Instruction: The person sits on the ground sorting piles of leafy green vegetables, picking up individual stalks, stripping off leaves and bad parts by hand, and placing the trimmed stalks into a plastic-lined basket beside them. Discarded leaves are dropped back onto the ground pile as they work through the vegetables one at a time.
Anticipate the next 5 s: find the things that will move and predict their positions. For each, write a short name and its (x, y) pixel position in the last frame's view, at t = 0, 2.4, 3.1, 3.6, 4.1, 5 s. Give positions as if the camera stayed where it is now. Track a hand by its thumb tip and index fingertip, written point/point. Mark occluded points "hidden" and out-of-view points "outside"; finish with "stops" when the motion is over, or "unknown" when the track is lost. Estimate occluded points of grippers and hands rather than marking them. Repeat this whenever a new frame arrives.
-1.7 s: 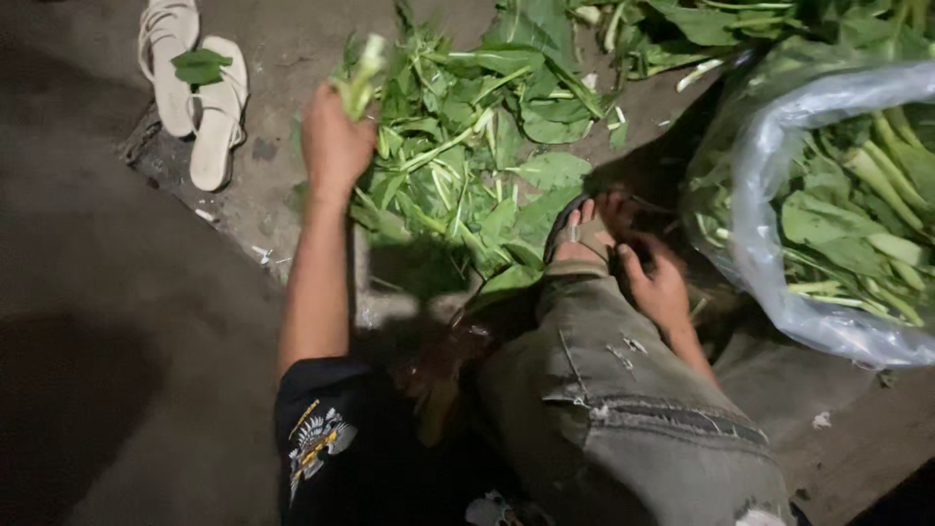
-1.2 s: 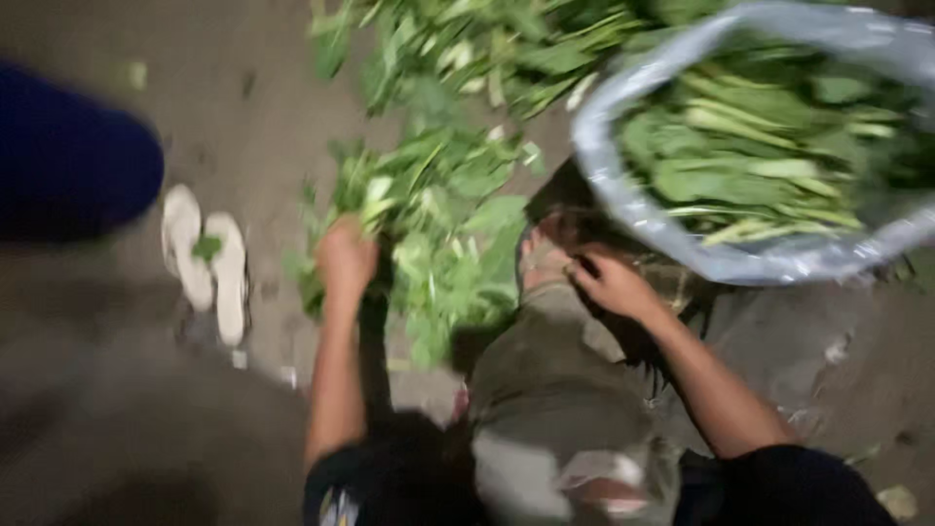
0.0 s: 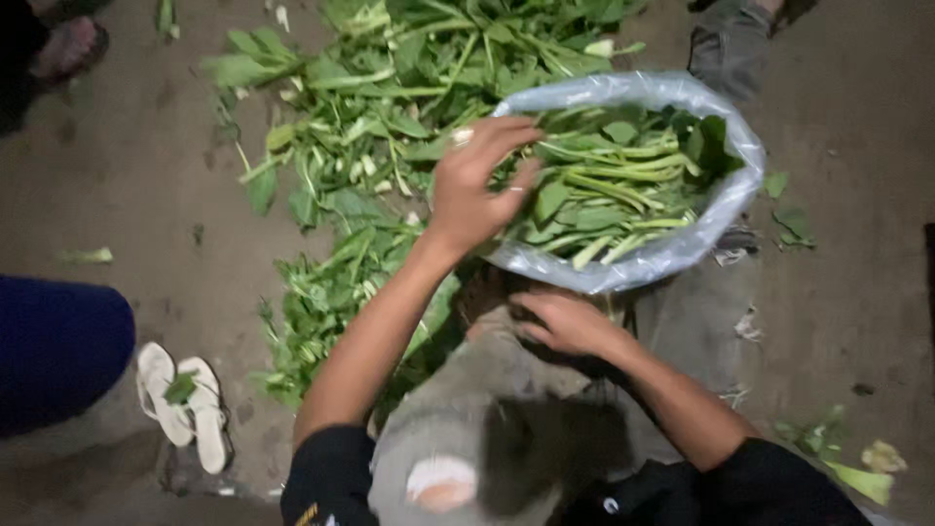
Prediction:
clear plastic bag of greens: (621, 178) (656, 220) (671, 144) (672, 155) (640, 159) (640, 159)
pile of loose leafy greens: (424, 80) (424, 80) (424, 80) (424, 80) (424, 80) (433, 108)
left hand: (531, 167)/(532, 134) (512, 220)/(500, 204) (554, 170)/(552, 159) (571, 230)/(569, 195) (418, 267)/(406, 268) (326, 141)/(322, 145)
right hand: (522, 328)/(516, 303) (766, 165)/(774, 159) (589, 219)/(567, 182) (558, 227)/(538, 183) (570, 180)/(538, 147) unknown

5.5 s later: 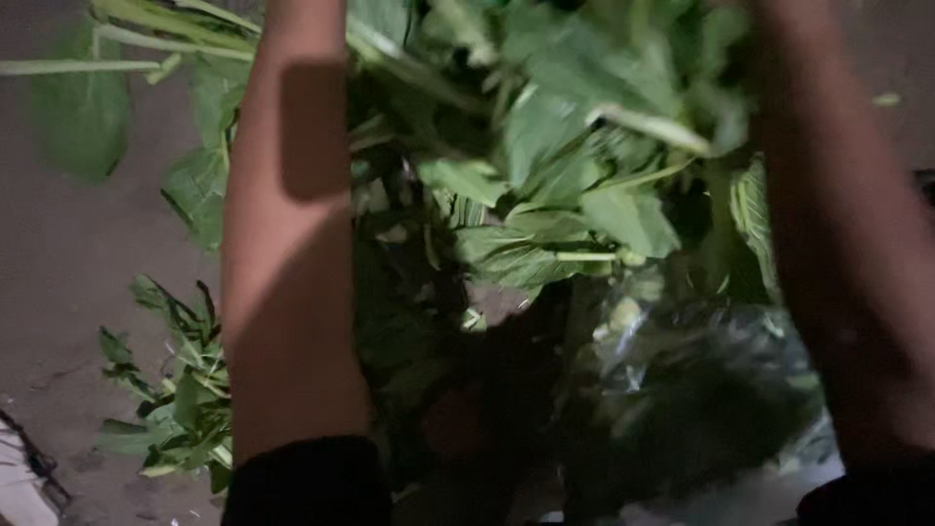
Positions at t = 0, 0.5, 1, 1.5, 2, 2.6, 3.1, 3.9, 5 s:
pile of loose leafy greens: (443, 166) (396, 196) (406, 258) (370, 263) stops
large bunch of long leafy stalks: hidden hidden hidden hidden hidden hidden hidden outside (285, 462)

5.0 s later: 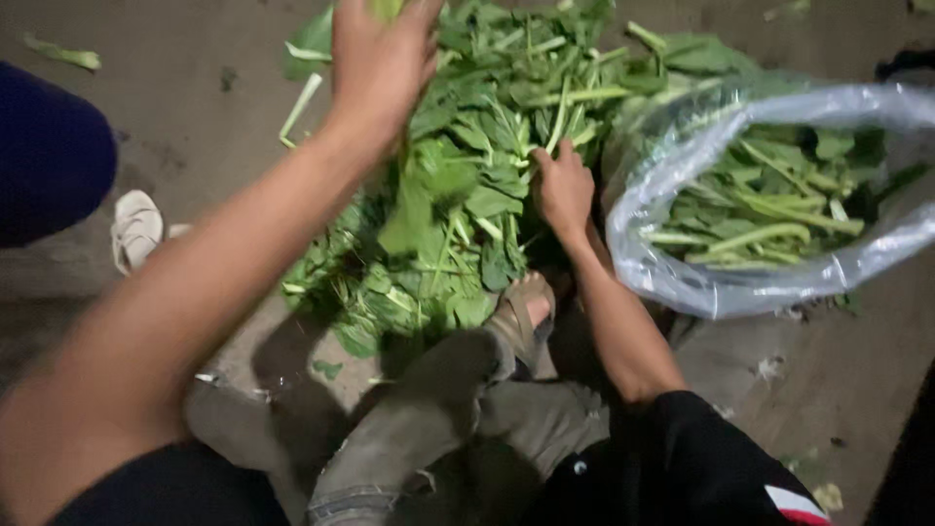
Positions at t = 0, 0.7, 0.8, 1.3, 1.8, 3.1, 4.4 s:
large bunch of long leafy stalks: (409, 95) (447, 188) (438, 194) (414, 149) (302, 118) (325, 147) (352, 125)
left hand: outside/(419, 7) (477, 180)/(479, 181) (485, 181)/(484, 157) (428, 112)/(450, 126) (251, 40)/(277, 54) (318, 67)/(306, 87) (321, 34)/(325, 51)
right hand: (541, 174)/(534, 154) (510, 233)/(511, 211) (535, 214)/(538, 192) (479, 260)/(486, 242) (530, 190)/(561, 164) (494, 237)/(504, 214) (501, 252)/(504, 228)

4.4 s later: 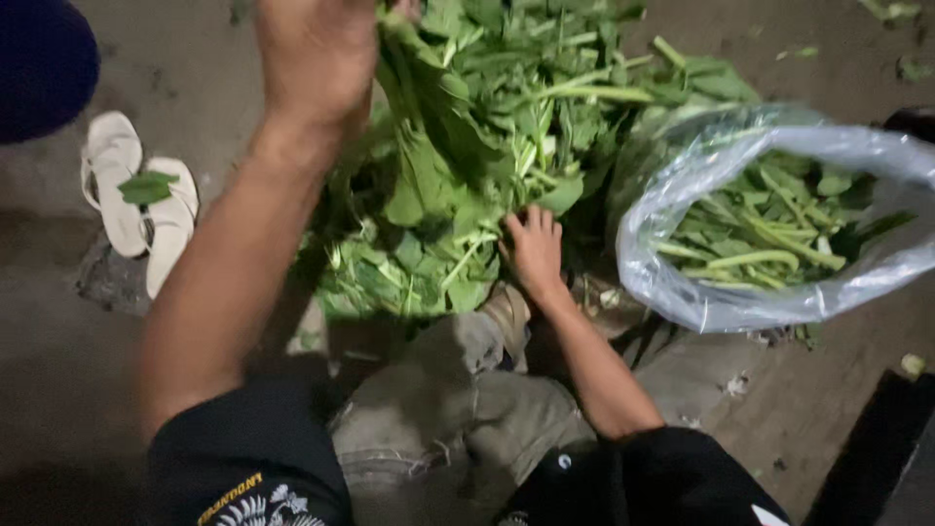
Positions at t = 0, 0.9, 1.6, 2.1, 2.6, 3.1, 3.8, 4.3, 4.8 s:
large bunch of long leafy stalks: (402, 80) (366, 84) (439, 102) (386, 106) (409, 134) (434, 147) (344, 84) (360, 103) (392, 108)
left hand: outside (398, 24)/(393, 5) (482, 71)/(488, 57) (427, 72)/(420, 32) (441, 94)/(447, 89) (448, 89)/(468, 87) (382, 37)/(362, 53) (397, 41)/(385, 56) (439, 83)/(421, 68)
right hand: (499, 242)/(505, 218) (570, 197)/(589, 177) (537, 204)/(537, 192) (606, 78)/(608, 83) (513, 181)/(510, 147) (484, 213)/(474, 192) (473, 226)/(509, 175) (521, 170)/(528, 158) (554, 191)/(541, 187)

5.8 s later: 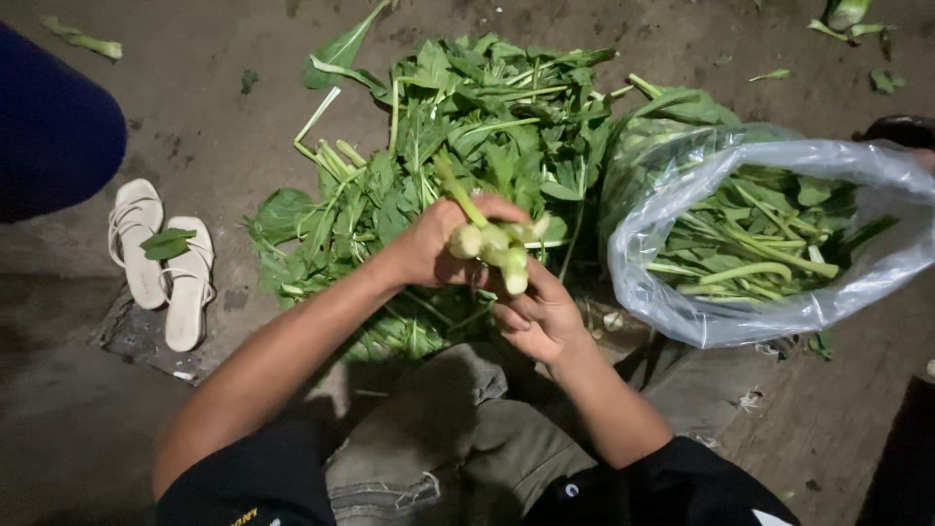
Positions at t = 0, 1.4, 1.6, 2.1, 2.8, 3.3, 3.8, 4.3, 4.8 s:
large bunch of long leafy stalks: (482, 245) (340, 154) (353, 165) (464, 200) (313, 114) (310, 150) (307, 136) (399, 169) (367, 142)
left hand: (500, 284)/(522, 225) (369, 119)/(361, 101) (380, 127)/(377, 115) (494, 223)/(503, 191) (331, 82)/(321, 71) (341, 110)/(334, 80) (348, 111)/(317, 82) (449, 166)/(442, 149) (419, 114)/(395, 87)
right hand: (527, 259)/(502, 263) (522, 241)/(531, 230) (530, 233)/(530, 220) (514, 251)/(518, 221) (558, 214)/(556, 203) (527, 223)/(527, 210) (505, 213)/(512, 200) (461, 269)/(466, 240) (582, 230)/(580, 213)

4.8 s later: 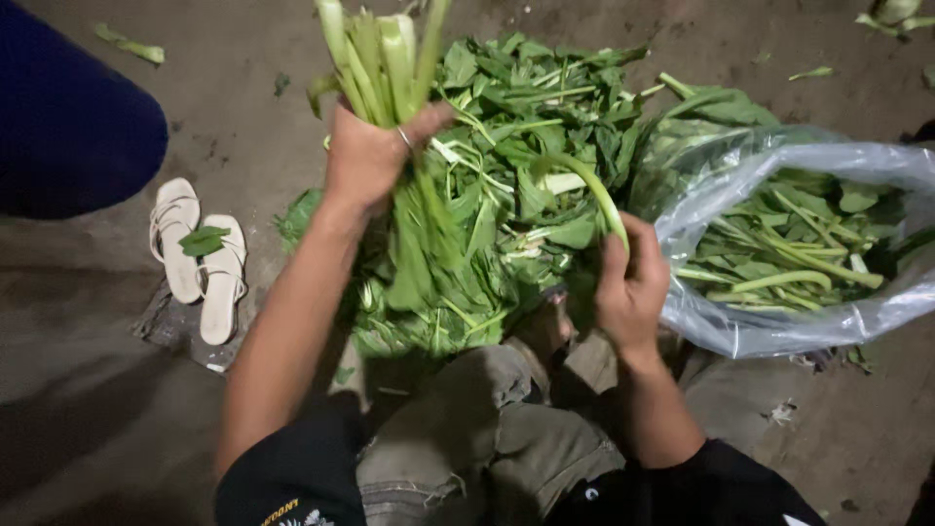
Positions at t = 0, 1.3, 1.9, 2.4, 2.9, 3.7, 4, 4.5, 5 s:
clear plastic bag of greens: (786, 241) (786, 241) (786, 241) (815, 213) (724, 230) (745, 220) (758, 221) (776, 218) (774, 229)
large bunch of long leafy stalks: (397, 146) (460, 235) (599, 249) (806, 319) (838, 232) (776, 182) (784, 203) (762, 232) (789, 237)
left hand: (449, 118)/(425, 92) (508, 280)/(502, 224) (648, 297)/(648, 268) (703, 340)/(811, 251) (656, 201)/(639, 181) (662, 157)/(671, 139) (669, 153)/(674, 154) (689, 157)/(693, 148) (722, 205)/(731, 194)
right hand: (611, 235)/(609, 218) (467, 328)/(522, 221) (489, 321)/(501, 270) (817, 283)/(834, 261) (902, 225)/(908, 218) (808, 182)/(810, 164) (804, 267)/(837, 202) (710, 268)/(726, 214) (712, 221)/(756, 173)

